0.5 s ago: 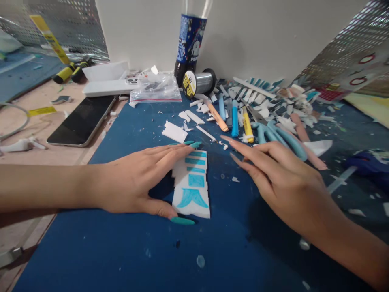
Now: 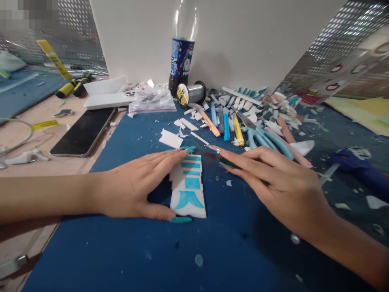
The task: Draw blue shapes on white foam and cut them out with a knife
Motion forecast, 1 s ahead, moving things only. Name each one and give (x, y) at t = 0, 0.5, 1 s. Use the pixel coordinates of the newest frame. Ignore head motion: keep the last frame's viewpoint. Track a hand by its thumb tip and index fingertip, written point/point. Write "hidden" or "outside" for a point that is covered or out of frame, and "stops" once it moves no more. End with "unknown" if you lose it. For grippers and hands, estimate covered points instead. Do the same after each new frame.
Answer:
green craft knife: (230, 163) (238, 185) (238, 188)
right hand: (243, 166)/(220, 153) (246, 184)/(206, 182) (240, 191)/(208, 182)

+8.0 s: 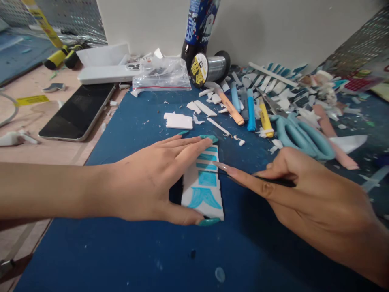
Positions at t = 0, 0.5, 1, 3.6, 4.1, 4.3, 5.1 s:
green craft knife: hidden (258, 178) (255, 177) (252, 176) (250, 176) (253, 175) (265, 179)

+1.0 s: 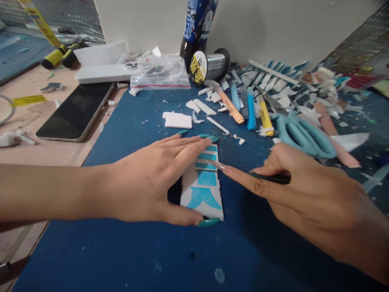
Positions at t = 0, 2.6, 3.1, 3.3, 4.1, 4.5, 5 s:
green craft knife: (255, 176) (252, 175) (250, 175) (253, 175) (265, 178) (255, 175) (259, 175)
right hand: (266, 179)/(226, 167) (232, 174)/(267, 180) (243, 177)/(242, 176) (246, 183)/(232, 171) (247, 178)/(280, 177) (244, 177)/(250, 179) (266, 182)/(224, 161)

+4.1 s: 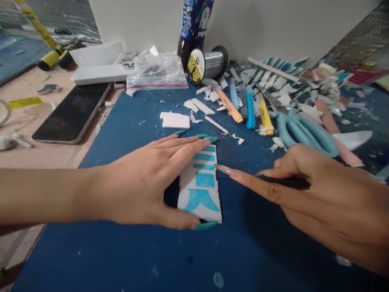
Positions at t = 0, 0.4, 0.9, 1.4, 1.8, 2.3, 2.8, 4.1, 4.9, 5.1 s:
green craft knife: (264, 178) (254, 176) (257, 175) (287, 175) (253, 172) (252, 172) (258, 179) (254, 179) stops
white foam piece with blue shapes: (201, 182) (200, 181) (200, 181) (200, 186) stops
left hand: (198, 229)/(216, 143) (201, 230)/(213, 140) (200, 225)/(209, 142) (199, 234)/(210, 143) (195, 247)/(206, 134) (200, 256)/(211, 130) (181, 157)/(210, 146) (193, 236)/(218, 127) (196, 236)/(209, 130) (198, 234)/(203, 130)
right hand: (245, 179)/(279, 177) (242, 178)/(249, 180) (265, 183)/(222, 162) (306, 175)/(254, 160) (274, 168)/(223, 163) (268, 163)/(223, 154) (262, 172)/(219, 162) (267, 178)/(217, 171) stops

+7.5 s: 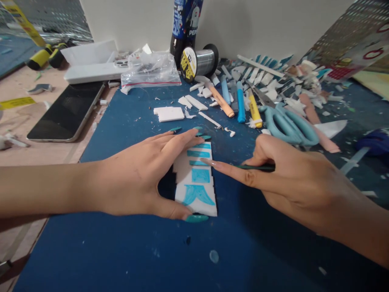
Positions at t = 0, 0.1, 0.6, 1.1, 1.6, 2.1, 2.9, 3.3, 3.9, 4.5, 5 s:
green craft knife: (244, 167) (245, 167) (252, 167) (253, 165) (254, 163) (249, 163) (241, 166) (246, 167) (247, 166) (248, 165) (238, 166)
left hand: (188, 219)/(207, 132) (189, 220)/(205, 134) (188, 221)/(209, 135) (181, 219)/(209, 135) (194, 219)/(202, 134) (196, 218)/(200, 135) (198, 221)/(206, 136) (191, 220)/(205, 137) (186, 219)/(207, 137) (198, 222)/(207, 137) (198, 224)/(206, 138)
right hand: (261, 166)/(214, 164) (261, 166)/(215, 163) (271, 165)/(221, 161) unknown

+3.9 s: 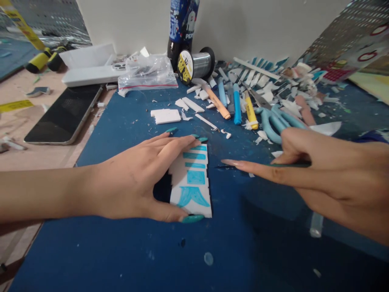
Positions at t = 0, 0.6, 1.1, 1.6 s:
green craft knife: (241, 168) (242, 167) (233, 167) hidden
left hand: (181, 221)/(202, 139) (192, 223)/(203, 139) (193, 225)/(201, 139) (187, 223)/(203, 138)

